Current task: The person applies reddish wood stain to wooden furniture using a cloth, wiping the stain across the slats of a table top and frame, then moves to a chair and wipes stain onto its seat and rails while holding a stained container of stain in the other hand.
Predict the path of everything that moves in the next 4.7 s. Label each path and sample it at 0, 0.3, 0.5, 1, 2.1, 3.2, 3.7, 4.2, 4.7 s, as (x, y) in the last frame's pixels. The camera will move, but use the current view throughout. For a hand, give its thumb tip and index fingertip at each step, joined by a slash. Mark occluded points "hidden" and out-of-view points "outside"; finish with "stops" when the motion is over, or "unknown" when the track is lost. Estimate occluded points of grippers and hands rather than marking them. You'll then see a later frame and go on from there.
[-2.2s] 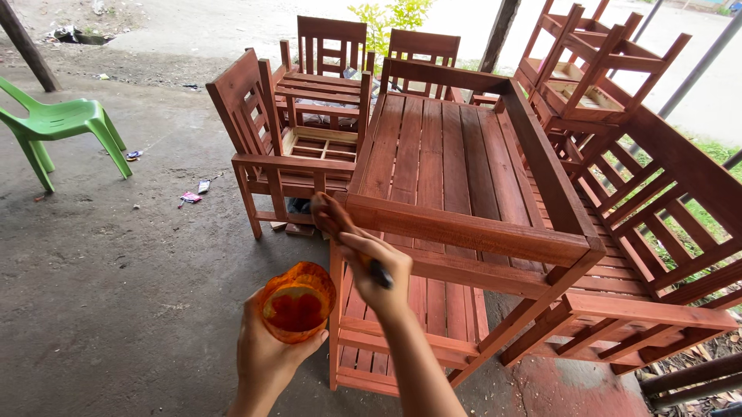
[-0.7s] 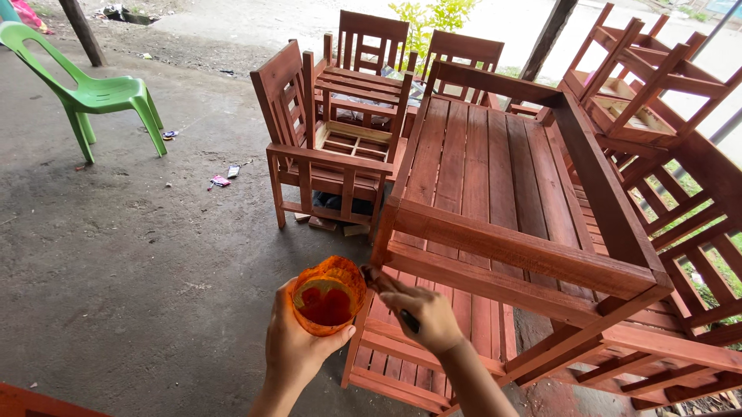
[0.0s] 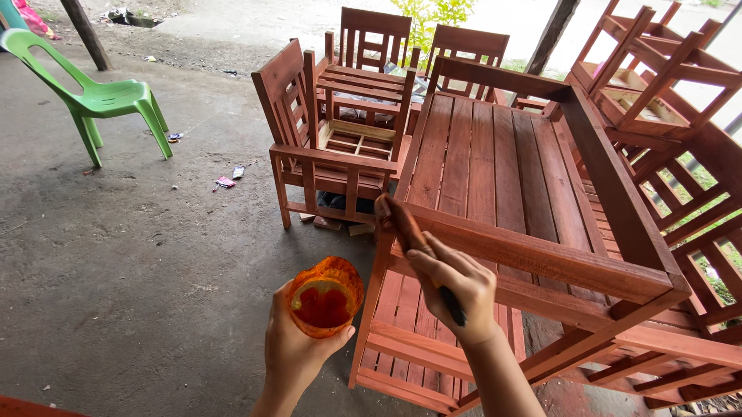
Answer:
orange stain container: (325, 298) (330, 294) (342, 292) (348, 290) (359, 284) (479, 320) (522, 347) (552, 379) (500, 354)
paintbrush with orange and black handle: (419, 255) (417, 257) (430, 259) (450, 266) (456, 285) (636, 344) (710, 411) outside (661, 366)
left hand: (350, 325)/(304, 282) (356, 321)/(310, 277) (367, 319)/(322, 274) (374, 317)/(328, 271) (384, 315)/(341, 266) (500, 360)/(461, 295) (534, 392)/(499, 312) (553, 406)/(538, 330) (511, 394)/(478, 319)
right hand: (418, 264)/(413, 256) (415, 265)/(412, 254) (429, 270)/(427, 260) (444, 277)/(448, 265) (453, 293)/(454, 283) (632, 351)/(649, 341) outside/(717, 403) outside/(613, 407) (648, 380)/(651, 353)

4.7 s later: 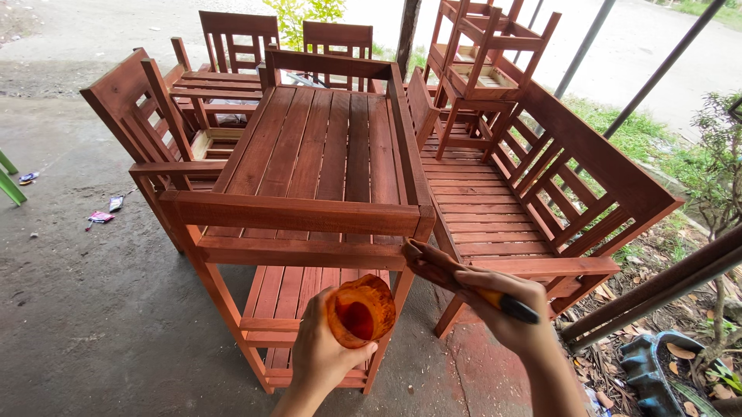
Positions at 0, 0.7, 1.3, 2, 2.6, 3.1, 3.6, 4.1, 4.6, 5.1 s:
orange stain container: (361, 312) (339, 311) (339, 312) (329, 312) (331, 314) (330, 310) (325, 308) (309, 310) (289, 310) (276, 306)
paintbrush with orange and black handle: (470, 281) (465, 265) (454, 266) (421, 307) (436, 293) (413, 314) (455, 275) (406, 284) (402, 301) (408, 280)
left hand: (375, 343)/(337, 286) (356, 341)/(314, 289) (356, 342)/(315, 291) (349, 343)/(306, 292) (351, 345)/(307, 294) (349, 339)/(308, 287) (345, 338)/(304, 290) (331, 339)/(287, 292) (311, 337)/(265, 295) (302, 330)/(257, 293)
right hand: (464, 296)/(461, 273) (465, 280)/(456, 275) (460, 286)/(449, 271) (430, 324)/(415, 318) (447, 300)/(431, 295) (419, 318)/(407, 318) (455, 290)/(446, 283) (410, 290)/(399, 284) (412, 313)/(397, 298) (411, 292)/(401, 275)

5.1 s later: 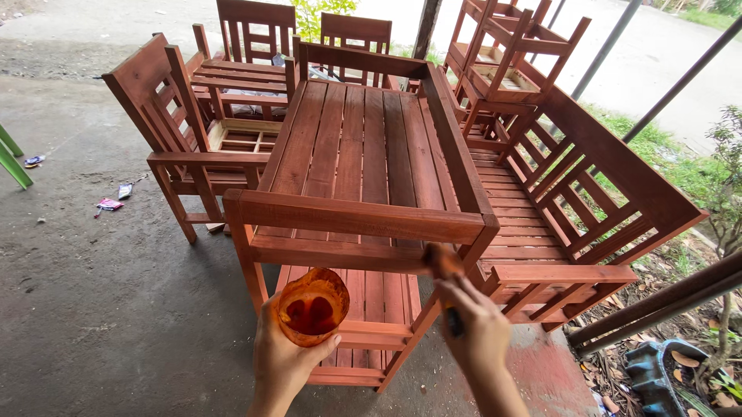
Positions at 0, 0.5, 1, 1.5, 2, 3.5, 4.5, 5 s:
orange stain container: (312, 307) (260, 317) (261, 316) (237, 324) (228, 328) (353, 332) (292, 320) (270, 319)
paintbrush with orange and black handle: (445, 286) (337, 265) (409, 272) (305, 262) (311, 288) (390, 348) (407, 298) (443, 312)
left hand: (338, 333)/(293, 293) (285, 341)/(236, 303) (286, 342)/(240, 298) (265, 347)/(213, 308) (257, 351)/(200, 311) (363, 357)/(330, 294) (307, 351)/(267, 301) (291, 350)/(250, 300)
right hand: (448, 298)/(439, 280) (336, 280)/(331, 265) (402, 280)/(402, 269) (303, 271)/(299, 258) (311, 296)/(310, 284) (376, 357)/(374, 335) (404, 303)/(408, 294) (431, 311)/(437, 304)

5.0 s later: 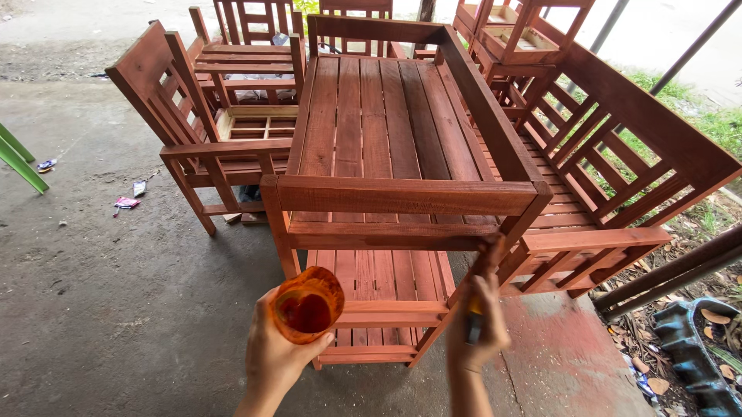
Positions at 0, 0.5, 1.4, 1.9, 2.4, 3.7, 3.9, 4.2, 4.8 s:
orange stain container: (306, 306) (287, 297) (319, 293) (281, 308) (228, 332) (265, 319) (264, 324) (270, 313) (268, 310)
paintbrush with orange and black handle: (481, 287) (368, 294) (478, 304) (416, 283) (298, 294) (369, 270) (362, 277) (333, 272) (325, 274)
left hand: (330, 334)/(285, 288) (315, 323)/(265, 285) (341, 322)/(300, 278) (308, 332)/(259, 294) (265, 351)/(198, 326) (298, 337)/(239, 310) (294, 343)/(233, 314) (300, 332)/(241, 302) (300, 329)/(241, 295)
right hand: (468, 287)/(475, 279) (369, 301)/(367, 292) (472, 301)/(476, 291) (403, 284)/(409, 273) (295, 306)/(289, 294) (368, 275)/(367, 265) (354, 283)/(350, 274) (335, 280)/(326, 271) (333, 280)/(322, 279)

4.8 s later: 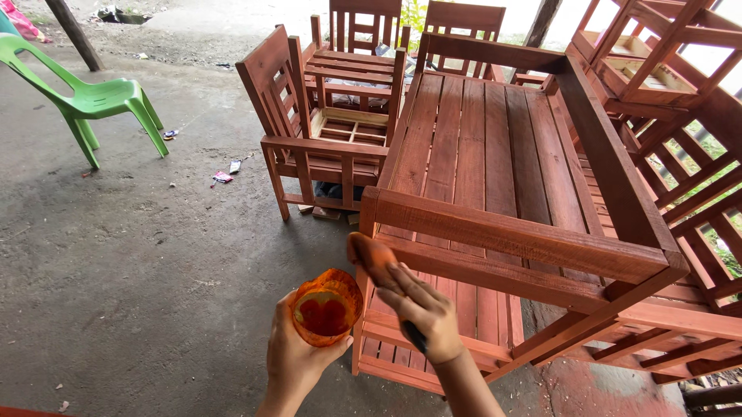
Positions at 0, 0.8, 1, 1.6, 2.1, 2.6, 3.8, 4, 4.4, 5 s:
orange stain container: (326, 308) (336, 304) (351, 302) (306, 304) (314, 303) (359, 305) (257, 318) (264, 318) (288, 314) (298, 307)
paintbrush with orange and black handle: (387, 287) (458, 307) (533, 334) (388, 301) (432, 298) (593, 352) (346, 294) (401, 262) (379, 288) (375, 306)
left hand: (351, 334)/(305, 286) (360, 333)/(315, 289) (373, 330)/(332, 285) (333, 331)/(287, 291) (342, 332)/(297, 288) (383, 335)/(339, 288) (292, 340)/(237, 312) (299, 340)/(243, 313) (319, 337)/(266, 302) (328, 330)/(277, 292)
right hand: (394, 295)/(384, 292) (457, 314)/(452, 308) (524, 342)/(528, 335) (383, 312)/(377, 295) (425, 300)/(424, 295) (585, 353)/(595, 346) (343, 302)/(338, 290) (395, 275)/(392, 268) (392, 292)/(372, 289) (387, 304)/(365, 302)

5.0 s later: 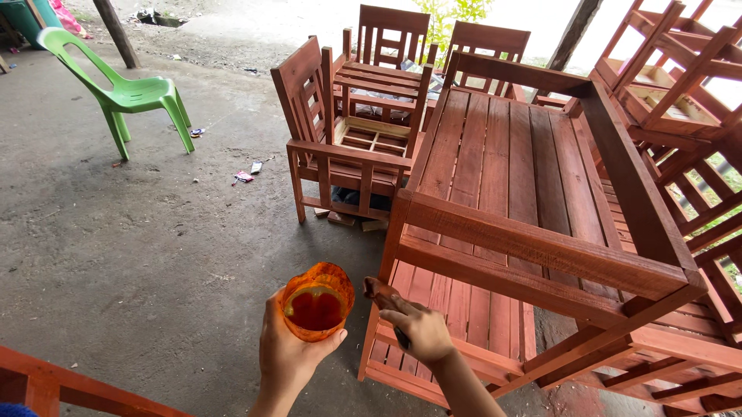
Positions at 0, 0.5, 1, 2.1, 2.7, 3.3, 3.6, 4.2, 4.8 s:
orange stain container: (317, 302) (326, 295) (326, 291) (324, 300) (325, 298) (322, 298) (333, 298) (419, 315) (410, 310)
paintbrush with orange and black handle: (388, 310) (498, 234) (440, 263) (427, 270) (437, 270) (434, 269) (431, 263) (580, 341) (565, 375)
left hand: (344, 328)/(298, 287) (352, 321)/(307, 281) (353, 319)/(310, 277) (349, 329)/(309, 284) (351, 327)/(311, 283) (347, 328)/(305, 284) (357, 327)/(316, 280) (438, 354)/(407, 294) (427, 347)/(396, 290)
right hand: (401, 309)/(378, 305) (492, 245)/(496, 235) (451, 256)/(454, 249) (440, 266)/(432, 255) (437, 264)/(438, 257) (451, 267)/(447, 257) (432, 261)/(436, 256) (570, 354)/(557, 342) (552, 376)/(562, 367)

